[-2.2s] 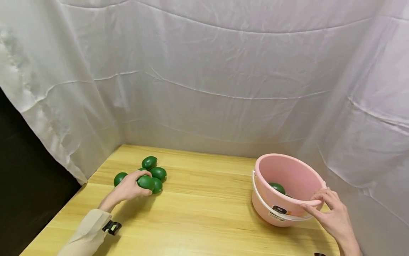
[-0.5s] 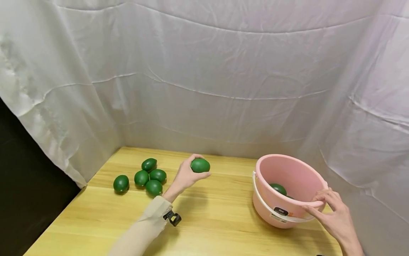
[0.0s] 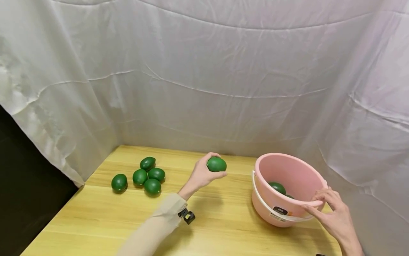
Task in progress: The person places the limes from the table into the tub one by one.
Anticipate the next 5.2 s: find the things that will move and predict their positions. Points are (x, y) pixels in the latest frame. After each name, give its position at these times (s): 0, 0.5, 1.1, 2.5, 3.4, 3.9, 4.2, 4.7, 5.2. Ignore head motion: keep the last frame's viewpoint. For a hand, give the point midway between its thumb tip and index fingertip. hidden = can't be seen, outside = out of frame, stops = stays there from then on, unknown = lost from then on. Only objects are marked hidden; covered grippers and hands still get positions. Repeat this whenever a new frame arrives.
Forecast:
green lime: (217, 164) (240, 163) (270, 173) hidden hidden hidden hidden hidden hidden
left hand: (225, 165) (250, 165) (277, 174) (281, 176) (244, 174) (215, 178) (203, 180) (179, 179) (159, 183)

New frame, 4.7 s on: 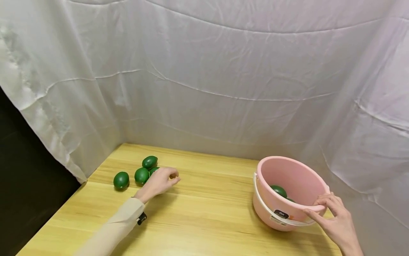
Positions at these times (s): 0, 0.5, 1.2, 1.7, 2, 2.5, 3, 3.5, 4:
green lime: (154, 186) (154, 186) (156, 186) (157, 187) (158, 188) (167, 186) (185, 177) (204, 169) (221, 165)
left hand: (181, 179) (161, 182) (161, 186) (163, 190) (165, 192) (174, 186) (193, 181) (212, 172) (230, 167)

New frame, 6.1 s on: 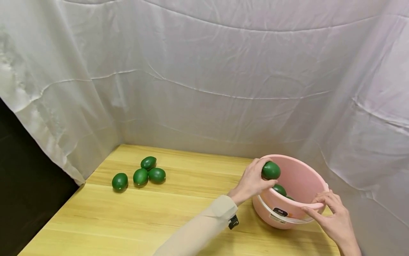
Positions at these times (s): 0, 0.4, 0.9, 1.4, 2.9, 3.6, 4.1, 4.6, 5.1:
green lime: (157, 175) (157, 175) (157, 175) (157, 175) (157, 175) (157, 175) (162, 174) (165, 173) (169, 171)
left hand: (276, 171) (274, 170) (275, 173) (258, 169) (172, 170) (163, 171) (164, 174) (173, 175) (177, 171)

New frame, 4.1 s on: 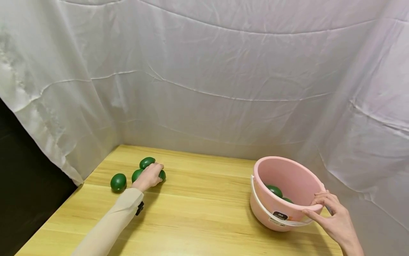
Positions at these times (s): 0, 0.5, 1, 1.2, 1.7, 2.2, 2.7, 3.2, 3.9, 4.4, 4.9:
green lime: (160, 175) (164, 174) (167, 172) (170, 169) (183, 166) (201, 164) (221, 165) (236, 163) (262, 165) (271, 172) hidden
left hand: (163, 175) (171, 176) (176, 172) (177, 171) (190, 167) (207, 167) (226, 166) (242, 164) (266, 166) (276, 172) (276, 172)

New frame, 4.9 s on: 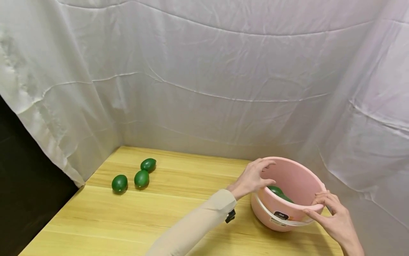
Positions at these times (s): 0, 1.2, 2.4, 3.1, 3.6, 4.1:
left hand: (277, 172) (249, 169) (197, 169) (161, 168) (128, 175) (126, 181)

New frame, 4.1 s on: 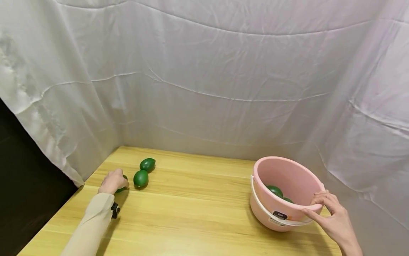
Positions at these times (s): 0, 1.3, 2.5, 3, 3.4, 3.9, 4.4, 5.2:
green lime: (121, 183) (142, 162) (187, 160) (207, 163) (221, 162) (238, 163) (258, 164) (266, 173)
left hand: (125, 181) (148, 161) (193, 161) (212, 164) (228, 163) (245, 164) (263, 165) (270, 168)

